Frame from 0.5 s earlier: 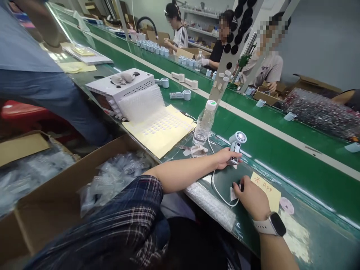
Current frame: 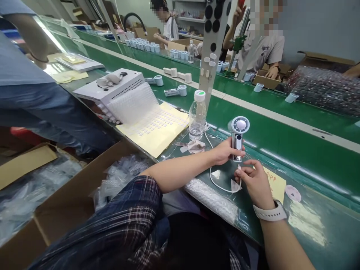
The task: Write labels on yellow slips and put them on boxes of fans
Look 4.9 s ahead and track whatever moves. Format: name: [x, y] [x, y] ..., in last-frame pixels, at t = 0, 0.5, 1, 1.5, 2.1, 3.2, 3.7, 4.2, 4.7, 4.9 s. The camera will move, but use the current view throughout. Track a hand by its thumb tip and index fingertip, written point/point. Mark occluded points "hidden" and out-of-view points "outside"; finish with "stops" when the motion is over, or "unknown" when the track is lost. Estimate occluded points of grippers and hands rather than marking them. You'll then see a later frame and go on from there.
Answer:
light blue handheld fan: [238, 137] [242, 139] [236, 139] [235, 138] [233, 139] [265, 163] [266, 162] [282, 165] [308, 174] [293, 183]
white charging cable: [211, 174] [211, 174] [220, 175] [219, 175] [219, 176] [221, 150] stops
left hand: [246, 155]/[242, 143] [248, 159]/[246, 146] [250, 154]/[242, 147] [251, 155]/[240, 145] [248, 149]/[240, 145] [259, 188]/[263, 170] [257, 185]/[262, 168] [263, 177]/[265, 165] [258, 181]/[273, 175] [252, 174]/[270, 165]
right hand: [236, 168]/[243, 165] [234, 169]/[246, 167] [242, 165]/[252, 167] [243, 165]/[251, 167] [245, 166]/[252, 163] [251, 176]/[259, 155] [251, 176]/[258, 158] [303, 173]/[296, 162] [337, 196]/[320, 162] [334, 195]/[306, 161]

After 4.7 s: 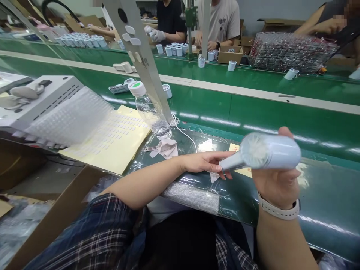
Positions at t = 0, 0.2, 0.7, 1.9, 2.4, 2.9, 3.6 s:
light blue handheld fan: [262, 153] [249, 168] [267, 162] hidden hidden [280, 167] [265, 178]
bubble wrap bag: hidden hidden hidden hidden hidden [62, 120] [173, 157]
left hand: [226, 170]/[242, 156] [224, 161]/[236, 147] [227, 167]/[236, 146] [231, 176]/[222, 176] [150, 174]/[156, 166] [35, 132]/[35, 130] [209, 168]/[212, 167]
right hand: [291, 169]/[277, 132] [289, 168]/[261, 137] [291, 145]/[261, 137] unknown

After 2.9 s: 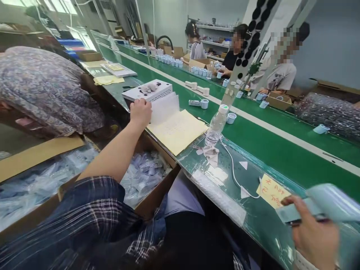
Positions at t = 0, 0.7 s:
light blue handheld fan: [321, 206] [299, 215]
bubble wrap bag: [163, 107] [213, 160]
left hand: [151, 108]/[150, 107] [242, 183]/[243, 184]
right hand: [288, 198]/[297, 199] [270, 207]/[277, 214]

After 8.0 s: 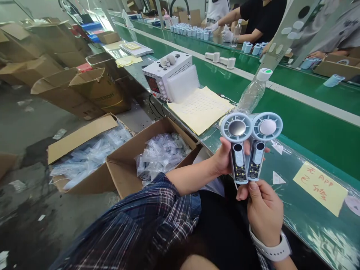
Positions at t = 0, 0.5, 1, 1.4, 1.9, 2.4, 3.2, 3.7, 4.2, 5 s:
light blue handheld fan: [237, 144] [234, 143] [262, 159] [264, 162] [266, 166] [264, 165] [256, 163] [258, 165] [259, 165] [262, 174]
light blue handheld fan: [260, 143] [259, 143] [302, 183] [314, 188] [300, 186] [296, 186] [293, 191] [297, 192] [299, 192] [294, 192]
white charging cable: [237, 187] [245, 194] [254, 131] stops
left hand: [221, 139]/[245, 154] [221, 138]/[246, 150] [257, 166]/[264, 161] [268, 186]/[265, 166] [268, 191]/[262, 171] [266, 189]/[259, 171] [255, 176]/[264, 173] [260, 180]/[264, 173] [268, 181]/[255, 163] [264, 196]/[264, 178]
right hand: [250, 182]/[244, 192] [254, 182]/[248, 189] [271, 197]/[279, 181] [287, 198]/[296, 186] [281, 197]/[286, 185] [277, 197]/[283, 185] [280, 196]/[277, 186] [286, 201]/[282, 189] [294, 199]/[287, 188] [303, 197]/[285, 182]

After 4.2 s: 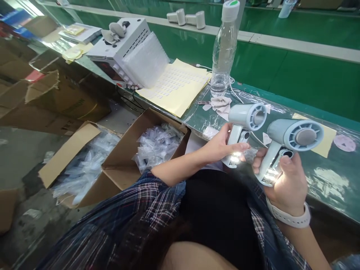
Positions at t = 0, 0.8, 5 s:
light blue handheld fan: [243, 130] [246, 139] [308, 147]
left hand: [253, 144]/[240, 130] [249, 162]/[249, 143] [233, 120]/[238, 95]
right hand: [281, 155]/[274, 146] [291, 151]/[272, 141] unknown

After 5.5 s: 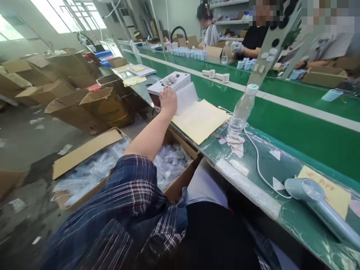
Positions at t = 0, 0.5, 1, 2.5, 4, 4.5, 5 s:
light blue handheld fan: hidden outside [357, 212] hidden hidden hidden hidden
bubble wrap bag: [184, 97] [186, 74] [229, 149] [222, 144] hidden hidden hidden
left hand: [178, 93]/[178, 90] [195, 85]/[186, 79] [258, 176]/[262, 177] [246, 162]/[256, 153] unknown

